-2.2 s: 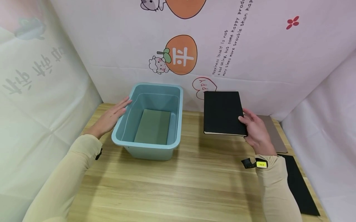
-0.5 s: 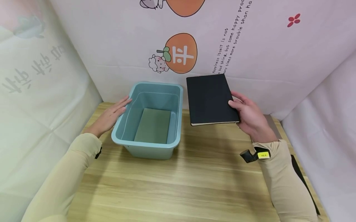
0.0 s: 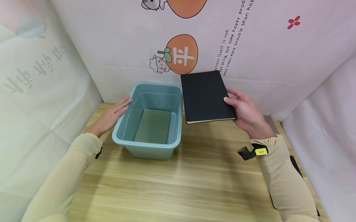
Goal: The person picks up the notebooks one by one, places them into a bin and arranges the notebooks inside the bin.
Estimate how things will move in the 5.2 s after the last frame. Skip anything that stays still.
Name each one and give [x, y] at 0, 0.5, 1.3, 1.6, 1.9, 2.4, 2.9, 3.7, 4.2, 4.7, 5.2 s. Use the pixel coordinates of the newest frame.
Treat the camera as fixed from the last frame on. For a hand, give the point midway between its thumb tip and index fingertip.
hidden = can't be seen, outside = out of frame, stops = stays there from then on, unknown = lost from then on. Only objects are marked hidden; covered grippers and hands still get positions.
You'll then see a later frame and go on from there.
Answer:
black notebook: [206, 96] [199, 94] [189, 91] [183, 91] [178, 93] [169, 94] [162, 98] [155, 102] [151, 105] [150, 108] [149, 113]
right hand: [227, 91] [220, 88] [209, 85] [203, 85] [198, 88] [189, 89] [182, 91] [173, 93] [168, 96] [164, 100] [168, 103]

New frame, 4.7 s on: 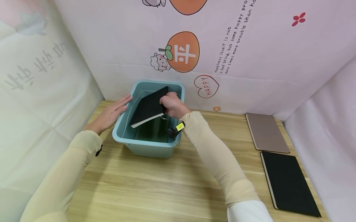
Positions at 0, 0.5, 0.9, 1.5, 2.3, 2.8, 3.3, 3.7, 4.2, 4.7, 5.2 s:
black notebook: [150, 107] [149, 111] [148, 113] [148, 116] [149, 119] [151, 122] [153, 125] stops
right hand: [165, 98] [169, 101] [166, 101] [165, 102] [162, 106] [156, 111] [153, 107] [151, 104] [152, 96] [148, 90] unknown

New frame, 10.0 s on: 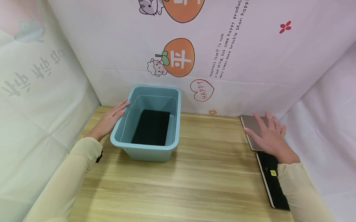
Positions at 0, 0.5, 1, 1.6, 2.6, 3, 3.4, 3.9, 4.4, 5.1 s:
right hand: [254, 120] [264, 129] [269, 140] [271, 153] [282, 165] [290, 174] [291, 177] [291, 176] [292, 174] [300, 171]

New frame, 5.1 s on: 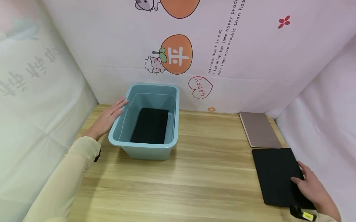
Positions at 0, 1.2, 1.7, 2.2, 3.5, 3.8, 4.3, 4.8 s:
black notebook: [280, 178] [278, 175] [274, 170] [268, 159] [254, 139] [252, 134] [248, 126] [243, 122]
right hand: [299, 167] [298, 162] [293, 158] [287, 152] [275, 133] [274, 129] [271, 122] [265, 116]

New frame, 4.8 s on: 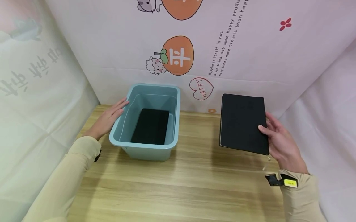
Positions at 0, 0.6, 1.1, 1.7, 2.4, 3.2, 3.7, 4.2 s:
black notebook: [244, 123] [235, 118] [228, 114] [220, 111] [208, 103] [194, 98] [183, 98] [172, 98]
right hand: [265, 118] [256, 112] [248, 107] [239, 103] [227, 95] [212, 90] [201, 90] [192, 90]

